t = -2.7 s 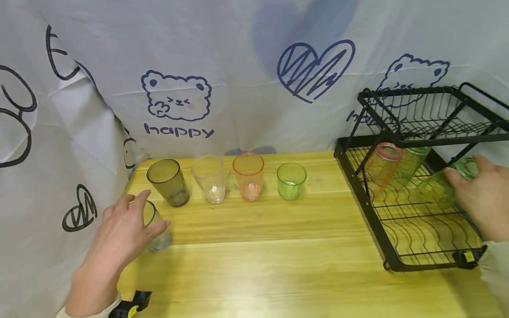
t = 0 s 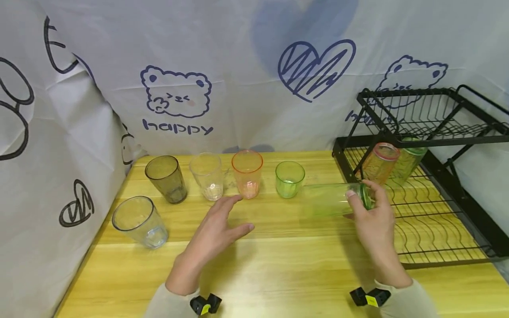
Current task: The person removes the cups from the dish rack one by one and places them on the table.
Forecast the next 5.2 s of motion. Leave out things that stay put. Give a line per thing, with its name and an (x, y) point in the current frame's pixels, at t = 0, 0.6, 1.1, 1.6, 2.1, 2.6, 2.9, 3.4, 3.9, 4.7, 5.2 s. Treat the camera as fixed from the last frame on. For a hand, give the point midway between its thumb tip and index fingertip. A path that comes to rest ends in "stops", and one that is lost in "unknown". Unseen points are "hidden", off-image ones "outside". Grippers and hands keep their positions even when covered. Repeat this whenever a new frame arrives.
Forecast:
tall green translucent glass: (336, 200) (306, 207) (288, 213) (282, 214) (282, 217) (276, 217) (273, 217) (269, 218) (242, 215) (202, 220) (194, 220)
left hand: (246, 207) (258, 206) (263, 207) (265, 208) (265, 208) (264, 208) (262, 208) (260, 210) (243, 204) (208, 205) (200, 205)
right hand: (349, 183) (319, 190) (305, 195) (300, 198) (295, 202) (290, 205) (288, 206) (288, 209) (313, 203) (362, 186) (380, 164)

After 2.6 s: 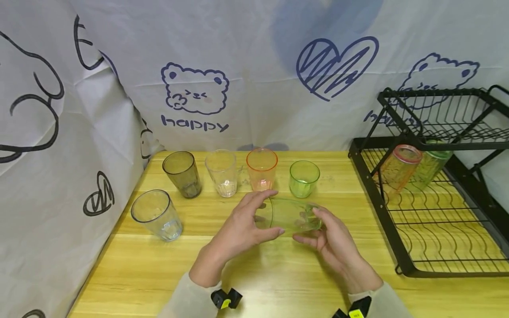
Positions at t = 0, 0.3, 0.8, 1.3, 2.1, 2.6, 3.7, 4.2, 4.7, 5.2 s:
tall green translucent glass: (289, 216) (286, 217) (282, 217) (256, 213) (217, 216) (209, 216) stops
left hand: (278, 207) (276, 207) (275, 209) (258, 202) (222, 202) (215, 201) (220, 199) (220, 200) (215, 199) (216, 199)
right hand: (304, 205) (302, 206) (301, 209) (328, 204) (380, 189) (401, 167) (395, 161) (396, 160) stops

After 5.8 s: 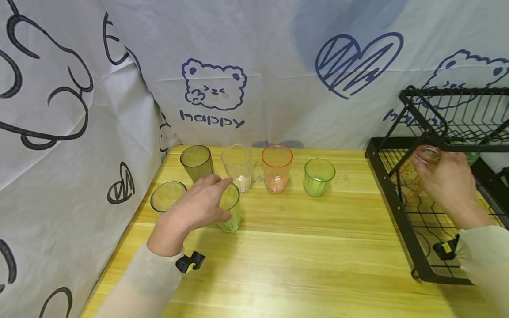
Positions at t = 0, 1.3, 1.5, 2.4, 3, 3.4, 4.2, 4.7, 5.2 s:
tall pink translucent glass: (418, 169) (417, 170) (416, 170) (417, 171) (423, 173) (431, 174) (435, 183) (397, 183) (372, 192)
left hand: (232, 195) (231, 194) (231, 194) (232, 194) (234, 192) (233, 192) (246, 187) (273, 193) (284, 197)
right hand: (418, 158) (411, 152) (410, 150) (414, 149) (421, 156) (433, 164) (448, 165) (409, 169) (384, 177)

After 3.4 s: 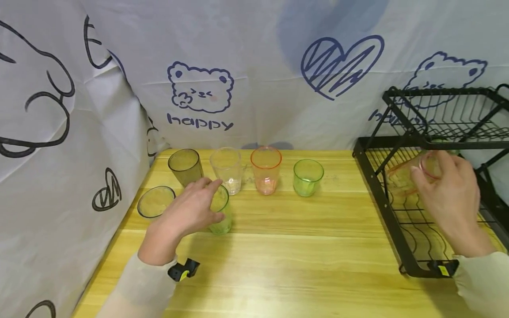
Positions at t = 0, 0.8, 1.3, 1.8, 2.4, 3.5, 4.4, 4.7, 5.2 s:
tall pink translucent glass: (414, 172) (417, 180) (381, 182) (358, 191) (325, 202) (300, 211) (277, 203) (267, 203) (264, 209)
left hand: (223, 195) (235, 190) (262, 195) (273, 198) (281, 199) (285, 205) (274, 194) (268, 193) (267, 196)
right hand: (416, 162) (428, 163) (393, 168) (369, 176) (340, 187) (315, 197) (362, 210) (388, 223) (386, 234)

